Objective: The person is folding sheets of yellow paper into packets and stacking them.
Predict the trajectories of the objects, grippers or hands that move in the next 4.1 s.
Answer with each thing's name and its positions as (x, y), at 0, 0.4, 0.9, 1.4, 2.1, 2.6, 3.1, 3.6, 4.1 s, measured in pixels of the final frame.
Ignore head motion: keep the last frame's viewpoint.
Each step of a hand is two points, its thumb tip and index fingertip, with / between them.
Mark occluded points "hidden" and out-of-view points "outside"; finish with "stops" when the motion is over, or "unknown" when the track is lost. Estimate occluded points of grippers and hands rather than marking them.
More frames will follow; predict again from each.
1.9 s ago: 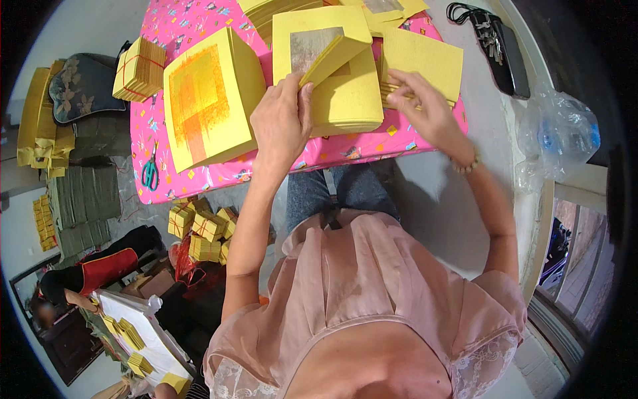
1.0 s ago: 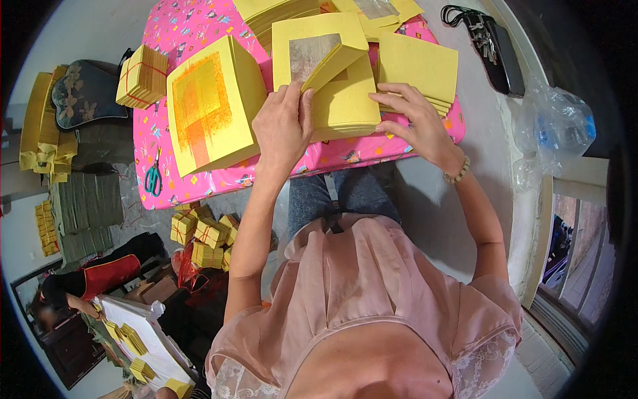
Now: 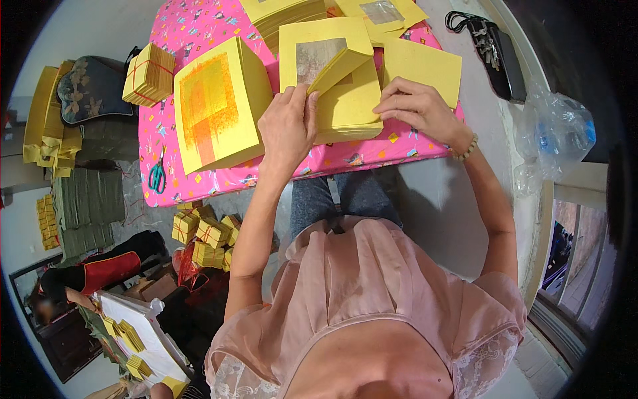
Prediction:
yellow paper sheets with silver foil: (324, 56) (325, 60) (324, 63) (325, 63) (317, 34) (312, 61) (330, 69) (362, 94) (364, 84)
left hand: (314, 93)/(305, 95) (326, 109)/(317, 95) (330, 114)/(320, 98) (330, 111)/(321, 98) (289, 83)/(292, 64) (277, 94)/(251, 86) (297, 87)/(278, 65) (348, 81)/(341, 56) (349, 76)/(335, 50)
right hand: (387, 118)/(381, 108) (371, 84)/(368, 80) (377, 91)/(374, 87) (377, 104)/(373, 93) (371, 41)/(375, 18) (386, 15)/(371, 10) (398, 7)/(372, 0) (384, 41)/(354, 47) (378, 80)/(380, 53)

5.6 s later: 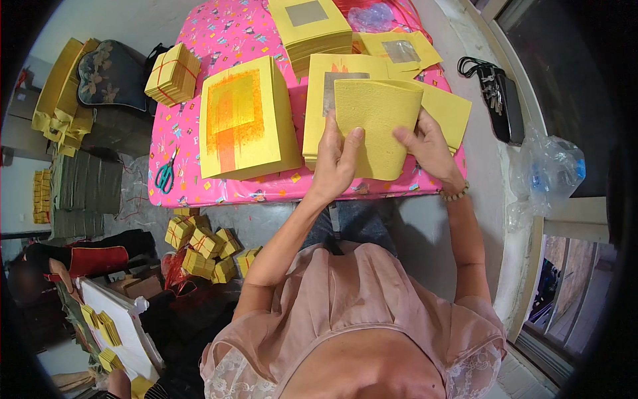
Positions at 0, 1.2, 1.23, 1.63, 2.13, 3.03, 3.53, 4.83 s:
yellow paper sheets with silver foil: (376, 126) (403, 112) (406, 111) (417, 107) (441, 117) (423, 123) (423, 124) (438, 109)
left hand: (361, 129)/(354, 101) (389, 94)/(389, 82) (391, 93)/(391, 81) (410, 89)/(408, 78) (437, 104)/(421, 85) (418, 114)/(420, 101) (416, 110)/(415, 99) (343, 161)/(344, 136)
right hand: (391, 128)/(390, 98) (416, 126)/(406, 125) (418, 127)/(408, 125) (427, 138)/(417, 133) (469, 119)/(465, 113) (439, 137)/(446, 140) (411, 136)/(412, 119) (381, 166)/(376, 136)

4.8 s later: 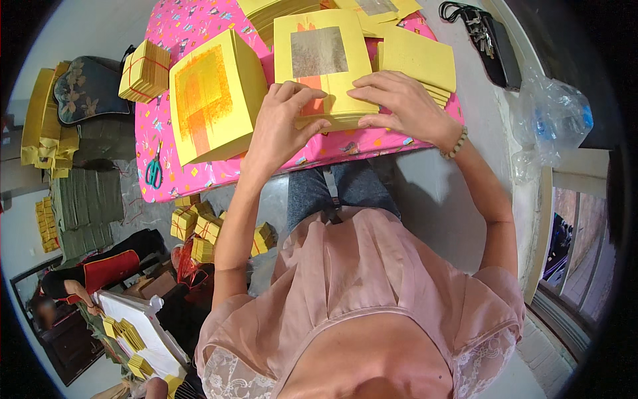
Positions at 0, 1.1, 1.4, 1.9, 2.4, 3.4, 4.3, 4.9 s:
yellow paper sheets with silver foil: (320, 58) (320, 58) (320, 58) (316, 61) (316, 60) (318, 33) stops
left hand: (323, 122)/(320, 96) (319, 122)/(308, 86) (317, 123)/(310, 92) (315, 120)/(310, 97) (313, 118)/(311, 96) (327, 77)/(319, 40) unknown
right hand: (366, 123)/(355, 92) (346, 25)/(346, 22) (352, 105)/(353, 83) (355, 101)/(358, 97) (354, 96)/(357, 95) (343, 25)/(348, 22) (328, 19)/(328, 13) (328, 17)/(329, 11)

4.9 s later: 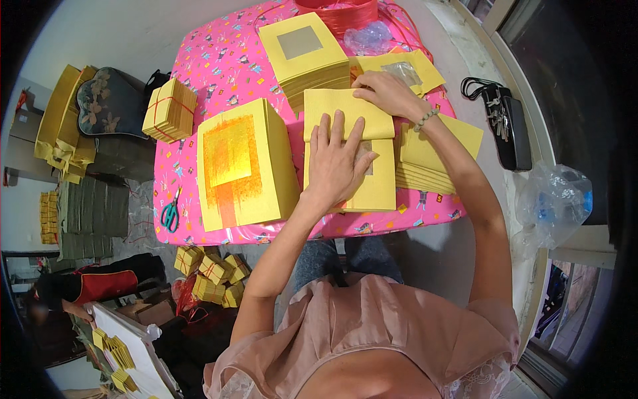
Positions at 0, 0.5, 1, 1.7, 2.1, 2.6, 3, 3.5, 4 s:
yellow paper sheets with silver foil: (349, 114) (345, 113) (345, 111) (387, 88) (444, 108) (429, 140) (427, 145) (429, 148) (423, 147)
left hand: (373, 154)/(361, 119) (362, 153)/(358, 120) (348, 149)/(340, 116) (351, 106)/(364, 85) (442, 172)/(468, 154) (434, 201)/(430, 166) (427, 203)/(430, 172) (434, 199)/(436, 164) (434, 206)/(434, 165)
right hand: (357, 93)/(358, 85) (369, 166)/(368, 128) (366, 149)/(362, 125) (422, 95)/(431, 80) (480, 132)/(470, 124) (450, 149)/(449, 143) (449, 156)/(454, 147) (451, 159)/(457, 149) (425, 144)/(426, 122)

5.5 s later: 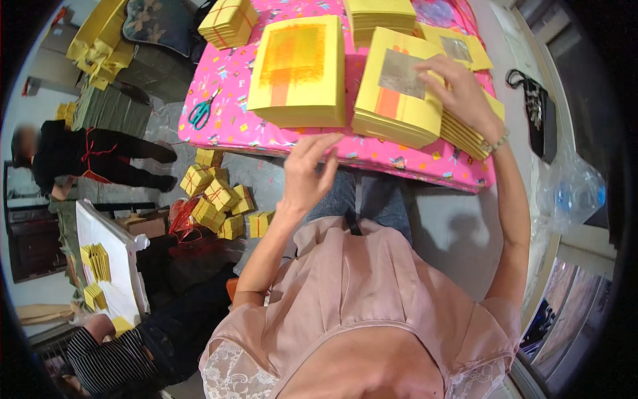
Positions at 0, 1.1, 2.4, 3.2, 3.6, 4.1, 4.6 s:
yellow paper sheets with gold and orange print: (294, 62) (300, 61) (297, 59) (308, 43) (309, 43) (313, 47) (309, 43)
left hand: (333, 152)/(338, 135) (277, 111)/(276, 99) (271, 101)/(270, 96) (321, 71)/(311, 36) (322, 67)/(312, 35) unknown
right hand: (423, 78)/(421, 71) (318, 99)/(323, 98) (316, 103)/(322, 90) (318, 22)/(325, 22) (321, 20)/(328, 19) (310, 26)/(312, 23) (314, 25)/(312, 15)

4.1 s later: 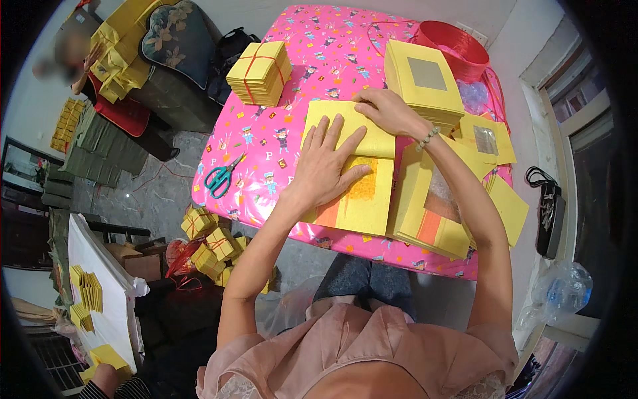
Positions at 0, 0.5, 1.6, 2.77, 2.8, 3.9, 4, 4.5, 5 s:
yellow paper sheets with gold and orange print: (351, 128) (352, 129) (354, 130) (351, 127) (350, 126) (273, 173) (273, 174) (264, 189) (264, 189)
yellow paper sheets with gold and orange print: (360, 192) (360, 192) (360, 192) (360, 192) (360, 192) (360, 192) (360, 192) (338, 177) (339, 170)
right hand: (356, 109)/(356, 102) (365, 115)/(362, 99) (367, 193)/(367, 151) (369, 152)/(368, 137) (369, 149)/(369, 136) (371, 225)/(372, 202) (365, 232)/(366, 206) (366, 220)/(369, 205) (363, 209)/(369, 202)

